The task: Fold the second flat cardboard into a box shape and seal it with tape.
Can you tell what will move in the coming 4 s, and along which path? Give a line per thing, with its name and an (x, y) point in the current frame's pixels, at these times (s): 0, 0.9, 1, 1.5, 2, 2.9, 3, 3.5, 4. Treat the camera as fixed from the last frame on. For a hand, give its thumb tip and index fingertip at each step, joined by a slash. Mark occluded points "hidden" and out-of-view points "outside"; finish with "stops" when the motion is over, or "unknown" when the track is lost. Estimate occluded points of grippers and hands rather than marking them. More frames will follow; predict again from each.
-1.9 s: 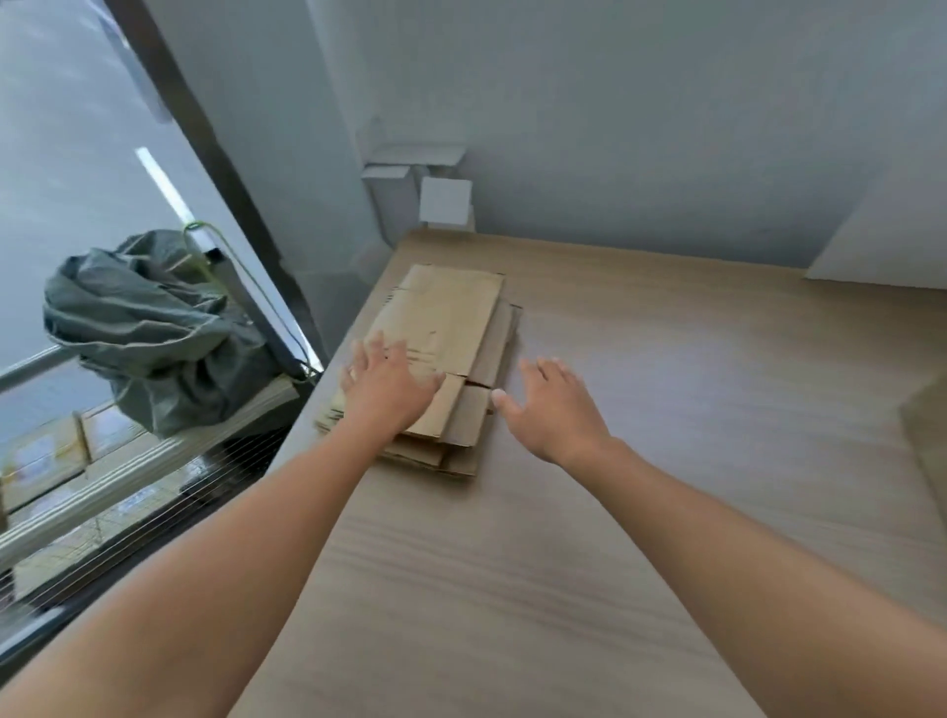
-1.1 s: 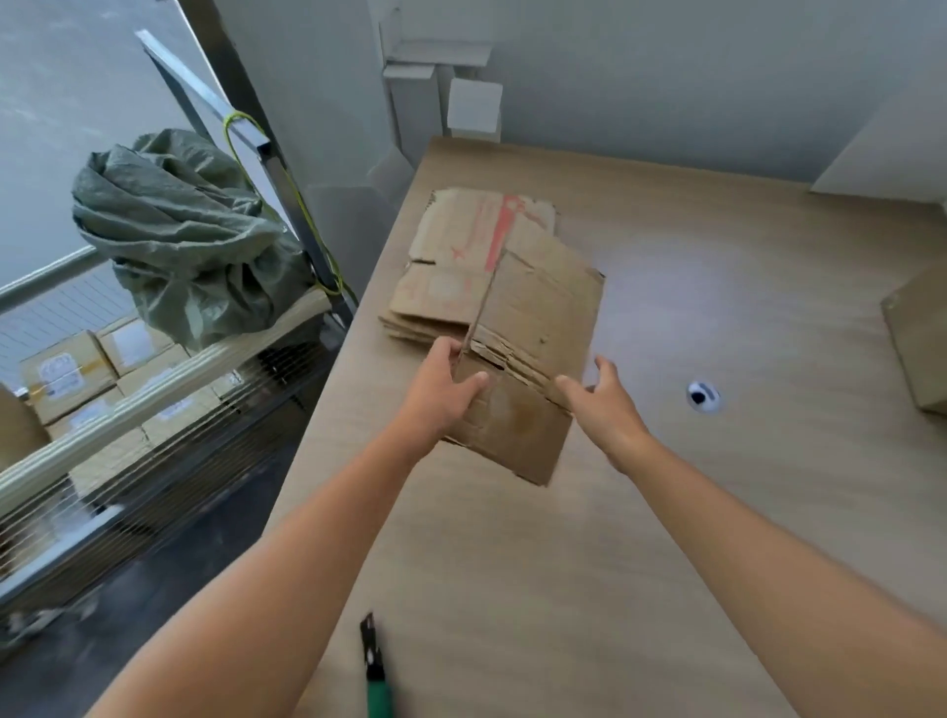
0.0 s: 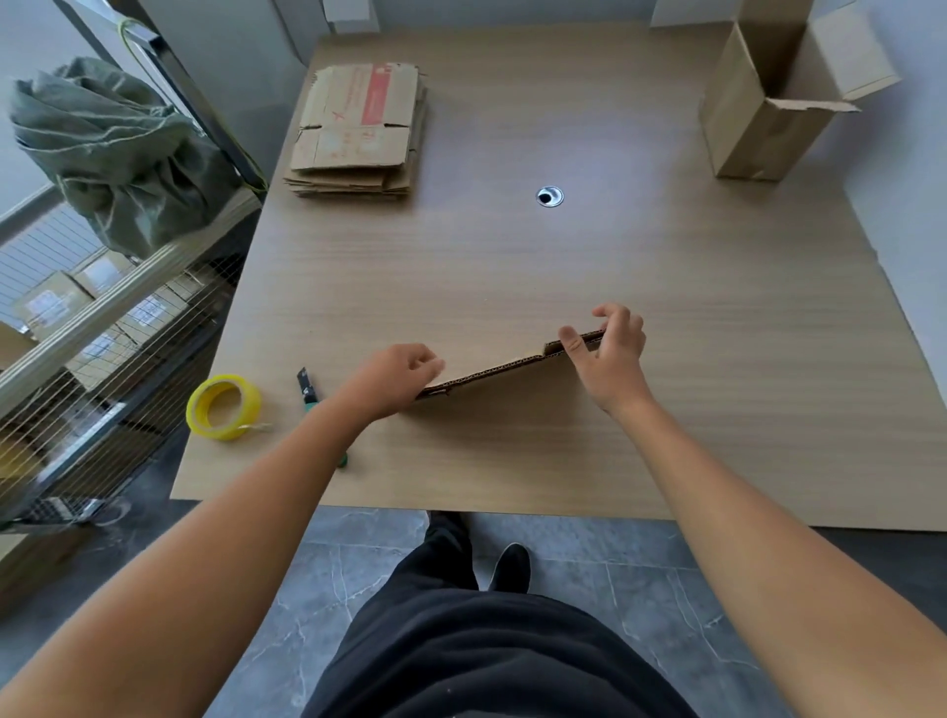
plain brown cardboard box with white label: (503, 370) (469, 363) (466, 346) (432, 363) (405, 353) (440, 346) (428, 347) (436, 353) (451, 366)
left hand: (443, 362)/(439, 367) (434, 361)/(454, 327) (416, 334)/(423, 328) (408, 306)/(418, 298) (326, 347)/(317, 296) (387, 363)/(377, 346) (377, 350)/(374, 341) (373, 324)/(348, 303) (387, 336)/(373, 325)
right hand: (560, 330)/(590, 320) (550, 331)/(582, 273) (540, 330)/(574, 270) (480, 338)/(489, 315) (463, 316)/(481, 308) (457, 344)/(474, 317) (454, 346)/(471, 320) (468, 326)/(503, 289) (486, 339)/(512, 321)

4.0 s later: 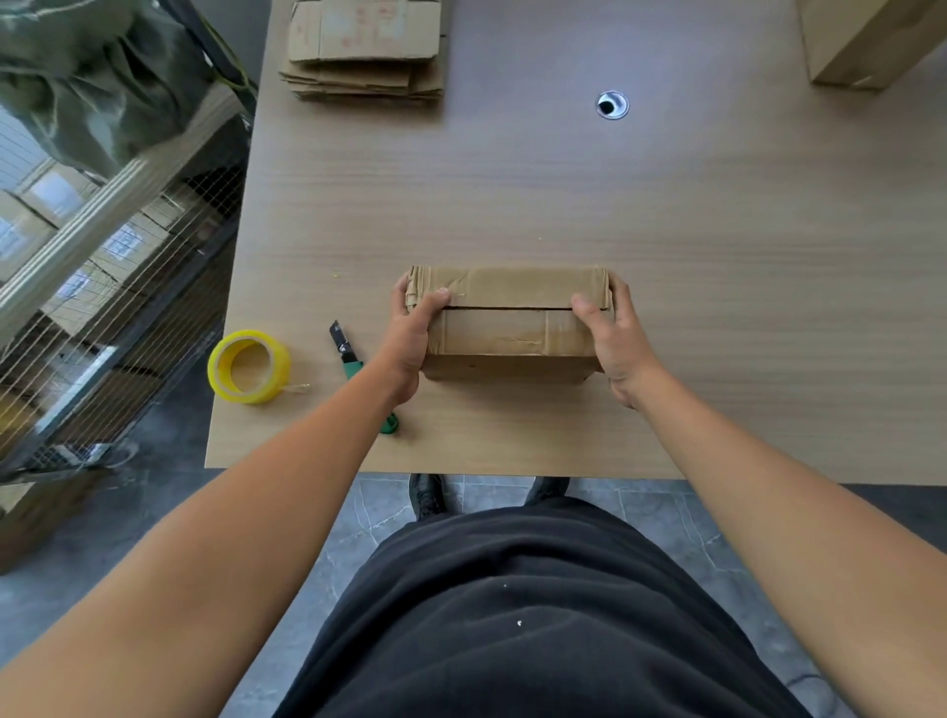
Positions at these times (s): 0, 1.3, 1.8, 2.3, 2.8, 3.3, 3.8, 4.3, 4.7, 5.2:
plain brown cardboard box with white label: (509, 320) (488, 316) (497, 317) (499, 320) (499, 320) (499, 320) (471, 321) (471, 318) (498, 301) (498, 301)
yellow tape roll: (249, 367) (248, 362) (445, 292) (451, 295) (457, 294) (459, 292) (406, 288) (361, 315) (366, 304) (365, 305)
green utility knife: (360, 378) (360, 378) (360, 378) (360, 378) (360, 378) (360, 378) (360, 378) (360, 378) (360, 378) (415, 375)
left hand: (451, 292)/(423, 274) (259, 392)/(253, 386) (459, 336)/(461, 307) (466, 336)/(456, 315) (477, 339)/(462, 319) (478, 336)/(460, 320) (443, 274)/(427, 265) (404, 306)/(404, 261) (404, 293)/(420, 255) (405, 291)/(417, 254)
right hand: (571, 298)/(590, 272) (472, 335)/(483, 284) (487, 343)/(501, 292) (507, 321)/(513, 326) (578, 315)/(582, 328) (565, 291)/(572, 276) (520, 295)/(526, 259) (501, 305)/(512, 275) (362, 373)/(384, 332) (408, 380)/(416, 385)

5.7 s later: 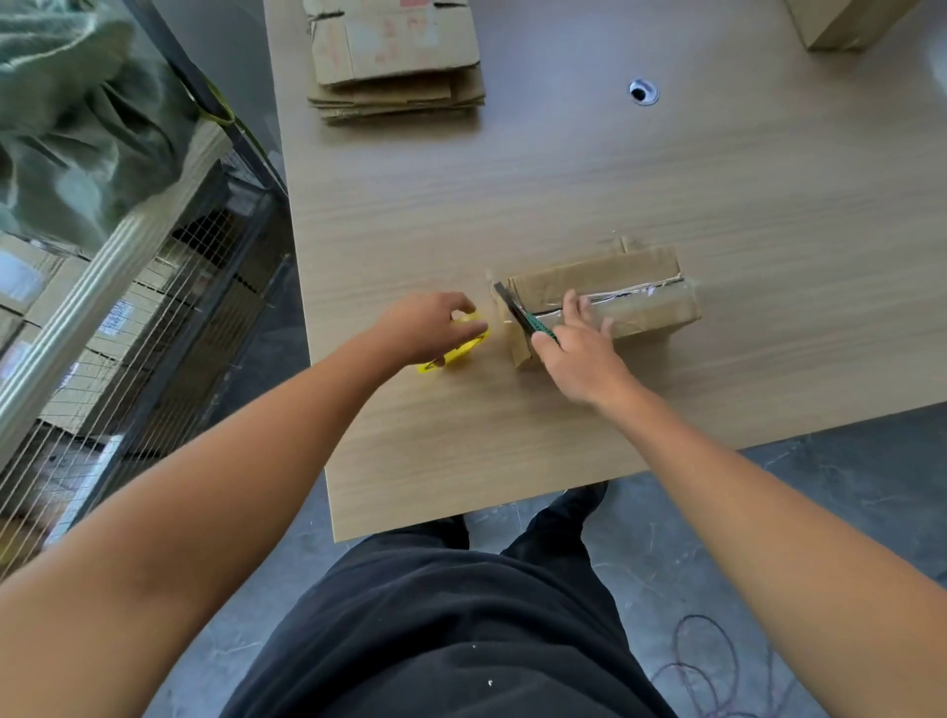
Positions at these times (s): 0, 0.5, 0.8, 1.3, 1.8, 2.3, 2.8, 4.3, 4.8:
plain brown cardboard box with white label: (599, 301) (599, 301) (599, 301) (608, 302) (553, 295) (541, 286) stops
yellow tape roll: (450, 348) (403, 325) (380, 332) (468, 311) (478, 434) (693, 484) (722, 435) (448, 215) (481, 279)
green utility knife: (530, 320) (522, 347) (517, 364) (616, 332) (609, 306) (799, 379) (822, 302) (549, 208) (510, 278)
left hand: (483, 323)/(474, 313) (475, 311)/(473, 318) (457, 309)/(453, 312) (510, 302)/(510, 297) (500, 386)/(521, 405) (705, 434)/(754, 439) (775, 392)/(739, 353) (499, 200)/(470, 199) (466, 194)/(459, 198)
right hand: (541, 331)/(547, 346) (527, 345)/(542, 365) (516, 355)/(538, 364) (568, 342)/(592, 361) (600, 335)/(609, 324) (742, 443)/(759, 445) (767, 355)/(777, 371) (551, 214)/(545, 250) (505, 264)/(523, 276)

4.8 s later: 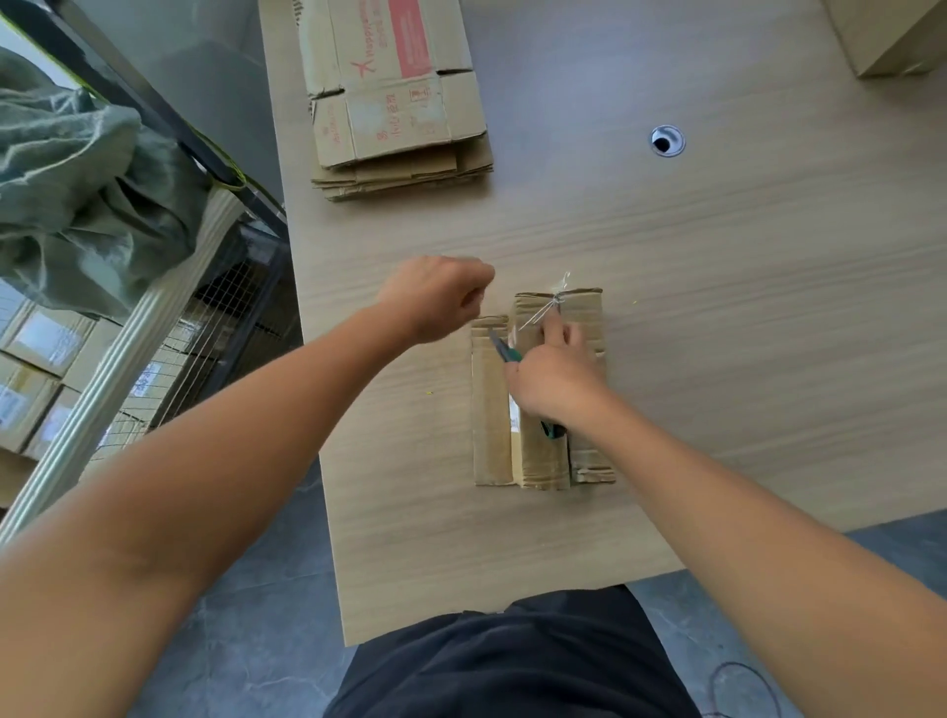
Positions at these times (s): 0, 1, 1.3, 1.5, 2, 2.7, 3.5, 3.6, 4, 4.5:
yellow tape roll: (482, 406) (602, 716) outside outside (455, 553) (475, 509) (407, 538) (409, 530) (369, 554) (319, 583)
green utility knife: (519, 373) (688, 600) (796, 699) (837, 629) (727, 472) (653, 404) (525, 507) (523, 510) (524, 539) (477, 543)
left hand: (469, 294)/(461, 300) (648, 672)/(637, 657) outside (679, 700)/(678, 644) (540, 512)/(526, 508) (529, 459)/(512, 459) (464, 497)/(454, 496) (464, 492)/(454, 491) (441, 490)/(405, 489) (399, 551)/(394, 544)
right hand: (513, 363)/(534, 365) (641, 641)/(646, 627) outside (756, 674)/(785, 690) (680, 489)/(698, 501) (643, 430)/(660, 439) (526, 510)/(539, 522) (524, 516)/(538, 528) (523, 542)/(542, 538) (475, 564)/(493, 557)

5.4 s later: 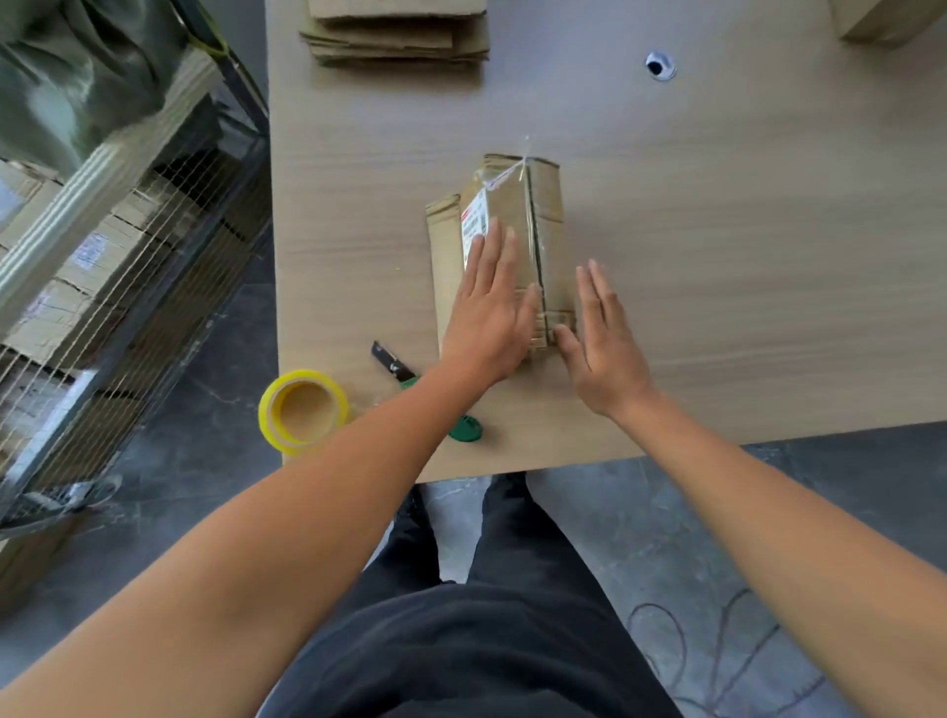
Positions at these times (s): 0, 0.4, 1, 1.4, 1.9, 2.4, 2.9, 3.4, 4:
plain brown cardboard box with white label: (503, 252) (492, 245) (501, 256) (552, 247) (552, 243) (612, 176) (573, 233) (578, 234) (576, 246)
left hand: (531, 286)/(505, 232) (493, 276)/(469, 255) (489, 152)/(476, 156) (521, 185)/(482, 194) (527, 189)/(484, 155) (520, 116)/(516, 128) (607, 199)/(514, 221) (517, 221)/(513, 190) (574, 186)/(589, 119)
right hand: (558, 325)/(586, 276) (523, 327)/(560, 254) (571, 299)/(566, 237) (645, 216)/(656, 209) (650, 199)/(639, 197) (742, 123)/(768, 103) (604, 339)/(608, 284) (615, 277)/(596, 303) (576, 332)/(586, 329)

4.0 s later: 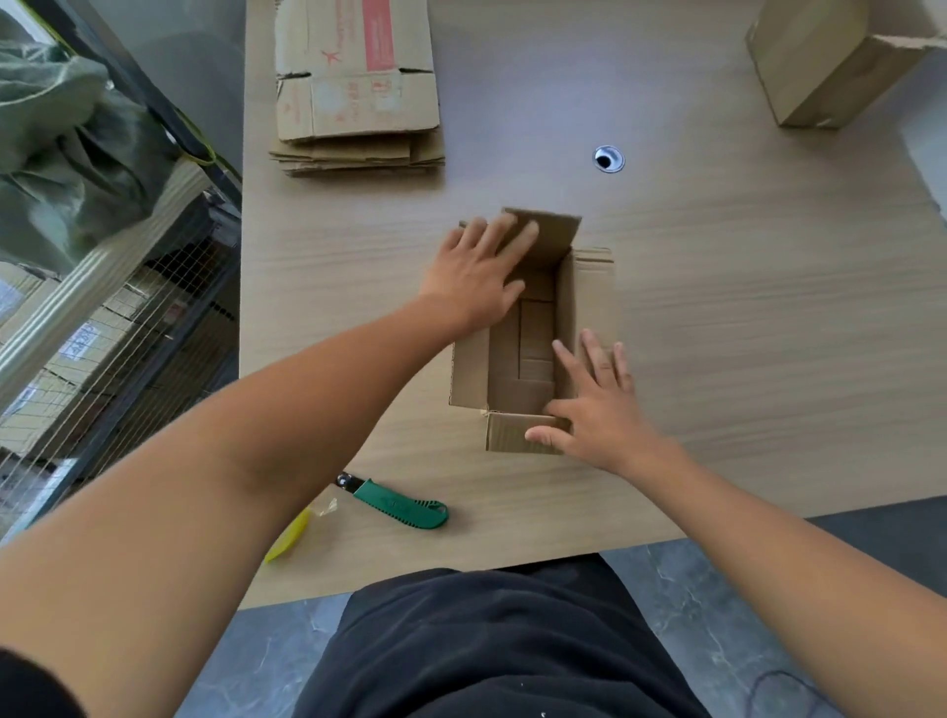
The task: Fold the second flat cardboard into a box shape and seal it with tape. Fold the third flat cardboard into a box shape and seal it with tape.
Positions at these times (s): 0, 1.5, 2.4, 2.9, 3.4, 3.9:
plain brown cardboard box with white label: (533, 333) (901, 180) stops
cardboard box with red stripe: (357, 62) (357, 62) (356, 53) (420, 124) (611, 310) (693, 360)
left hand: (520, 284)/(529, 224) (840, 149)/(812, 182) (341, 72)/(294, 78) (369, 137)/(349, 140) (545, 367)/(568, 349) (643, 441)/(657, 444)
right hand: (527, 428)/(545, 416) outside (393, 76)/(416, 48) (480, 114)/(486, 114) (683, 322)/(687, 294) (819, 290)/(767, 291)

